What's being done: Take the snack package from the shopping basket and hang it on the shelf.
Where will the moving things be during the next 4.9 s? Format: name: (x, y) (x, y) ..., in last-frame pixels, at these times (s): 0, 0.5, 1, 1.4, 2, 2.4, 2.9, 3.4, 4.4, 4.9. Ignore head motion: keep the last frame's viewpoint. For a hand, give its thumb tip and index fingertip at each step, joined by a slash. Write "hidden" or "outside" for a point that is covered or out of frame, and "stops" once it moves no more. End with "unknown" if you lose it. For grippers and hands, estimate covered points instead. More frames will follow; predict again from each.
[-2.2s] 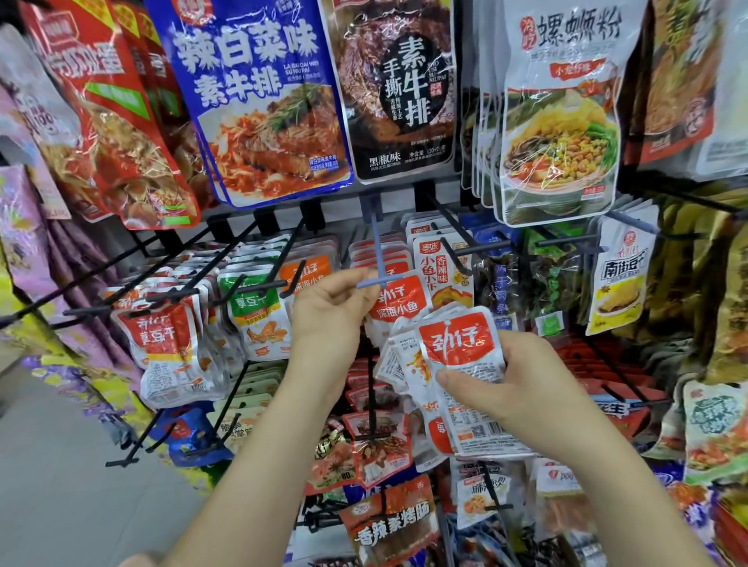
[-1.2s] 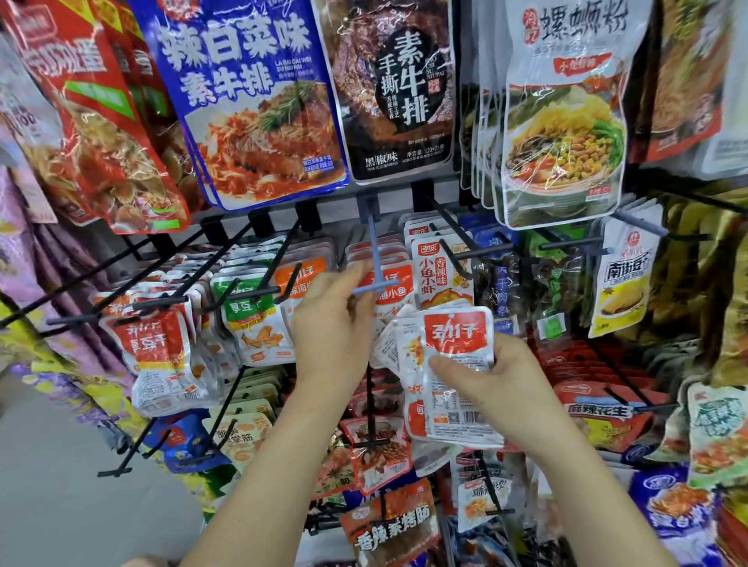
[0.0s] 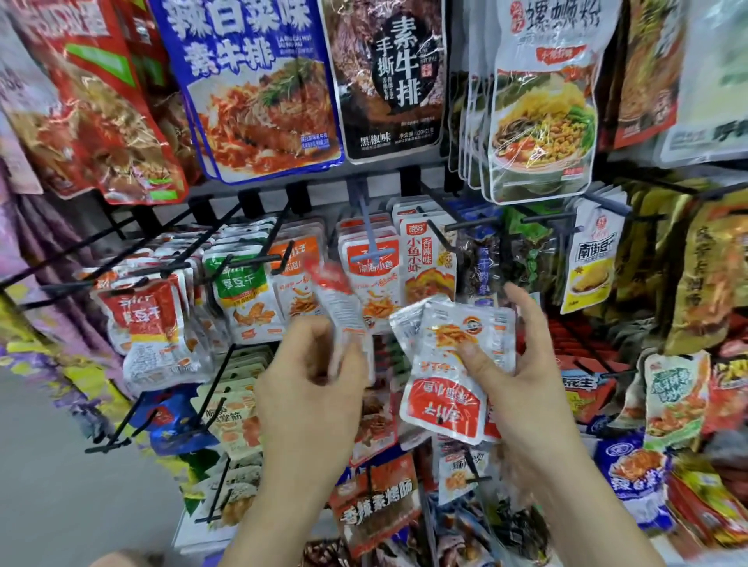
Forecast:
red and white fish snack packet: (344, 318) (417, 346) (413, 356) (393, 311) (395, 317) (378, 296) (369, 265) (369, 265) (369, 265) hidden
red and white fish snack packet: (450, 372) (461, 325) (454, 306) (441, 343) (434, 277) (456, 333) (441, 355) (393, 334) (396, 342) (390, 287)
red and white fish snack packet: (500, 339) (490, 326) (485, 309) (478, 291) (462, 265) (515, 302) (503, 324) (454, 350) (461, 385) (436, 356)
red and white fish snack packet: (407, 327) hidden hidden hidden hidden (423, 285) (395, 307) (399, 337) (407, 402) (374, 353)
left hand: (356, 330)/(359, 346) (399, 440)/(466, 393) (390, 299)/(375, 296) (366, 261)/(368, 244) (391, 296)/(375, 261) (372, 288)/(355, 254) (410, 411)/(448, 356) (389, 363)/(376, 351) (376, 304)/(389, 315) (375, 264)/(375, 250)
right hand: (458, 337)/(489, 286) (429, 345)/(435, 339) (428, 349)/(432, 341) (423, 324)/(423, 321) (409, 291)/(406, 289) (465, 313)/(471, 290) (457, 327)/(460, 317) (440, 330)/(469, 265) (441, 368)/(431, 353) (422, 338)/(407, 323)

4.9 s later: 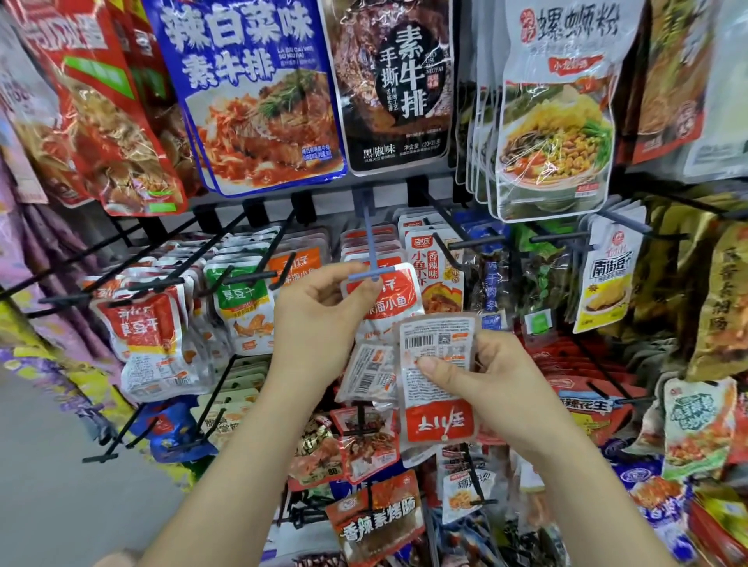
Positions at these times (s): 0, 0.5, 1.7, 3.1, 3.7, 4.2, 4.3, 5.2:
red and white fish snack packet: (389, 306) (395, 306) (373, 281) hidden hidden hidden hidden hidden
red and white fish snack packet: (437, 380) (434, 362) (458, 351) (380, 337) (385, 327) (387, 323) (378, 311) (372, 301)
red and white fish snack packet: (372, 374) (384, 366) (358, 345) (317, 349) (327, 388) (329, 378) (329, 384) (410, 405)
left hand: (376, 280)/(376, 266) (382, 302)/(375, 270) (344, 329)/(343, 317) (310, 329)/(322, 304) (358, 286)/(349, 290) (351, 295)/(347, 292) (348, 299)/(346, 290) (413, 471)/(423, 440)
right hand: (422, 361)/(408, 343) (420, 357)/(415, 353) (467, 313)/(468, 365) (378, 284)/(378, 282) (370, 279)/(372, 270) (378, 266)/(379, 265) (378, 264)/(373, 275) (419, 348)/(384, 376)

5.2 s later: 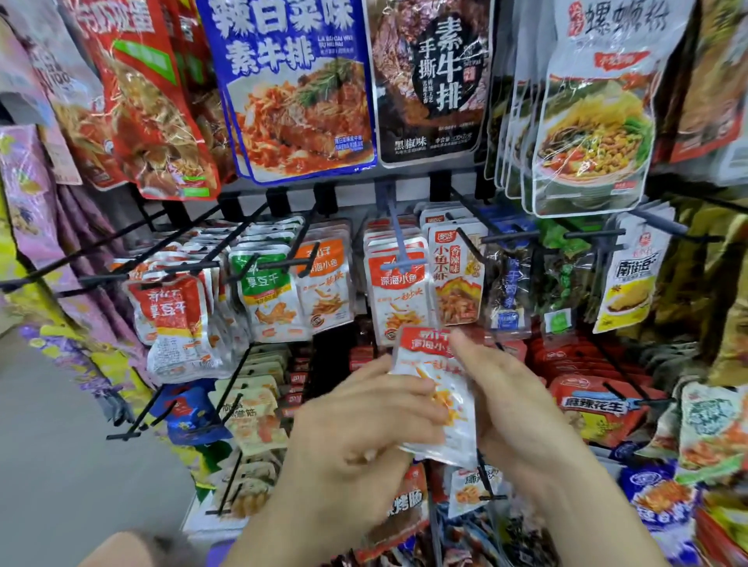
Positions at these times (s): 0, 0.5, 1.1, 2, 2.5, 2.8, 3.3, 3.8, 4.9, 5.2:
red and white fish snack packet: (435, 395) (421, 389) (408, 327) (398, 281) (396, 288) (398, 299) (398, 299) hidden hidden hidden
left hand: (433, 461)/(444, 431) (421, 334)/(422, 321) (392, 271)/(397, 263) (395, 288)/(356, 240) (401, 289)/(365, 247) (388, 316)/(357, 268) (471, 493)/(496, 485) outside outside outside
right hand: (445, 340)/(408, 366) (413, 358)/(396, 338) (412, 285)/(401, 313) (411, 264)/(424, 229) (399, 279)/(415, 238) (420, 305)/(435, 253) (663, 533)/(639, 520) unknown

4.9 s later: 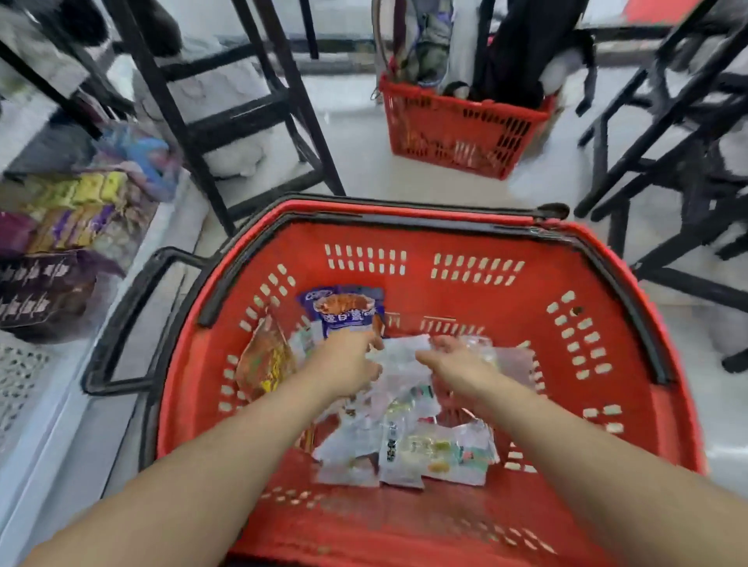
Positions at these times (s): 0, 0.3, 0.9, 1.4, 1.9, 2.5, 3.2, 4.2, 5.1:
blue snack bag: (344, 313) (344, 313) (338, 315) (342, 313) (376, 268) (459, 381) (479, 364) (460, 366) hidden
translucent white and green snack pouch: hidden hidden hidden hidden hidden (391, 367) (313, 328) (352, 334) hidden
bunch of translucent snack pouches: (400, 362) (400, 362) (380, 364) (412, 316) (381, 361) (392, 262) (449, 320) (423, 319) hidden
left hand: (379, 365)/(379, 343) (351, 407)/(364, 360) (320, 288)/(318, 267) (331, 280)/(343, 268) (392, 328)/(385, 325) (375, 294)/(363, 291) (307, 249)/(318, 277) (377, 275)/(339, 237) unknown
right hand: (416, 352)/(422, 343) (401, 347)/(413, 341) (381, 335)/(408, 341) (426, 279)/(433, 298) (390, 280)/(384, 288) (383, 295)/(360, 281) (401, 274)/(395, 260) (402, 237)/(368, 255) unknown

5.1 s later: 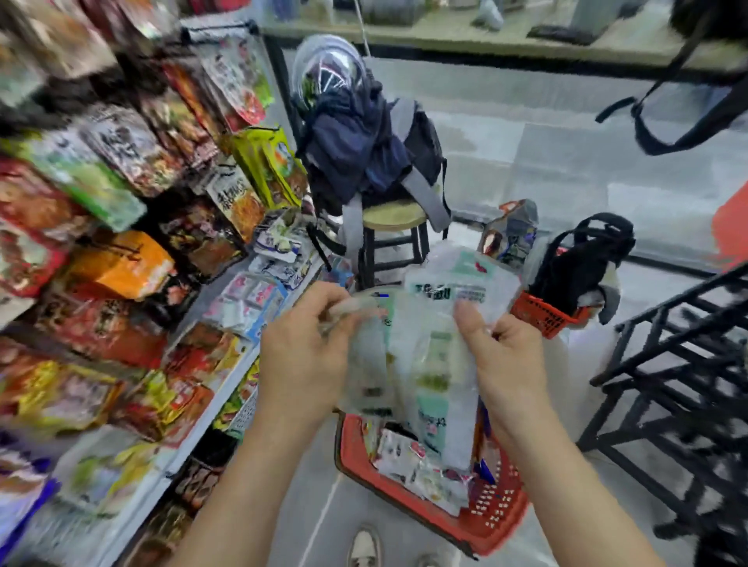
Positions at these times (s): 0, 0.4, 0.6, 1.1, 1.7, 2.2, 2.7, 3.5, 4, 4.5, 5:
blue snack bag: (482, 450) outside outside hidden hidden hidden hidden hidden hidden hidden hidden
translucent white and green snack pouch: (372, 357) (60, 522) outside hidden hidden hidden hidden hidden hidden hidden hidden
translucent white and green snack pouch: (435, 380) outside hidden hidden hidden hidden hidden hidden hidden hidden hidden
bunch of translucent snack pouches: (462, 292) (82, 244) outside hidden hidden hidden hidden hidden hidden hidden hidden
left hand: (376, 306)/(363, 316) (70, 333)/(18, 359) outside unknown
right hand: (460, 298)/(473, 349) (69, 272)/(104, 348) outside unknown

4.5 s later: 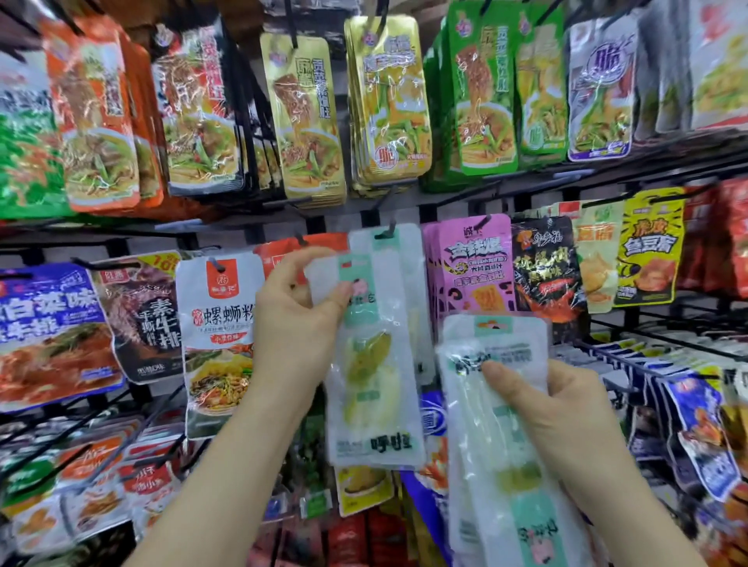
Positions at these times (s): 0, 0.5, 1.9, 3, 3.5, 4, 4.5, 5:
blue snack bag: (430, 456) (472, 446) (535, 528) outside (338, 408) (369, 438) (375, 431) (427, 458)
translucent white and green snack pouch: (369, 362) (387, 322) (392, 287) (392, 287) (392, 287) (392, 287) hidden hidden
translucent white and green snack pouch: (514, 456) (560, 420) (473, 417) (393, 422) (424, 455) (435, 404) (434, 347) (428, 316)
bunch of translucent snack pouches: (497, 330) (547, 300) (487, 286) (482, 487) (475, 388) (491, 364) (473, 488) (509, 416)
left hand: (353, 284)/(344, 252) (387, 232)/(389, 212) (492, 390)/(445, 317) (405, 402)/(459, 413) (478, 451)/(465, 402) (387, 288)/(369, 259) (402, 242)/(405, 242) (383, 212)/(385, 214)
right hand: (482, 370)/(474, 382) (520, 337)/(521, 348) (472, 310)/(460, 332) (468, 348)/(502, 413) (447, 387)/(429, 416) (448, 398)/(439, 378) (462, 337)/(447, 375) (504, 322)/(502, 371)

